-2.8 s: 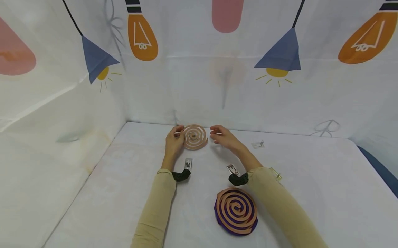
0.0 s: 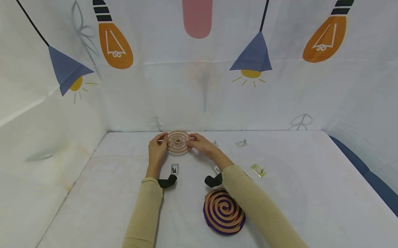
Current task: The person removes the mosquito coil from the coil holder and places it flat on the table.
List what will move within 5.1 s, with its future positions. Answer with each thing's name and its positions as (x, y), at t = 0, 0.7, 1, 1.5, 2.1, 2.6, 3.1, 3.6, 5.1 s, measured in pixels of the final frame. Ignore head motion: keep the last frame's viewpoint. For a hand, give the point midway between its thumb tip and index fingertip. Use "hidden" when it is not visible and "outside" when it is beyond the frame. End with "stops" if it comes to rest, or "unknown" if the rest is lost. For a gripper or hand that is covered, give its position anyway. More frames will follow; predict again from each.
tan spiral mosquito coil: (178, 143) (178, 142) (178, 139) (182, 137) (187, 137) (191, 142) (192, 145) (193, 147) (203, 161)
left hand: (166, 136) (165, 135) (166, 133) (169, 131) (176, 135) (180, 137) (181, 139) (182, 142) (195, 154)
right hand: (188, 140) (187, 139) (188, 136) (193, 134) (197, 132) (202, 133) (202, 136) (204, 139) (213, 151)

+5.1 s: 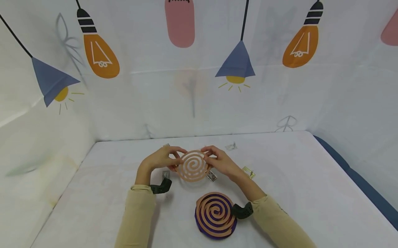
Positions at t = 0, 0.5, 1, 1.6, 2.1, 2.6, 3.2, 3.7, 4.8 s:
tan spiral mosquito coil: (193, 165) (194, 168) (197, 173) (201, 180) (205, 186) (208, 192) (210, 200) (212, 202) (214, 211)
left hand: (185, 159) (186, 162) (189, 166) (192, 172) (197, 178) (198, 183) (199, 193) (201, 194) (201, 201)
right hand: (202, 155) (204, 159) (206, 162) (208, 167) (212, 173) (214, 180) (215, 189) (217, 190) (218, 198)

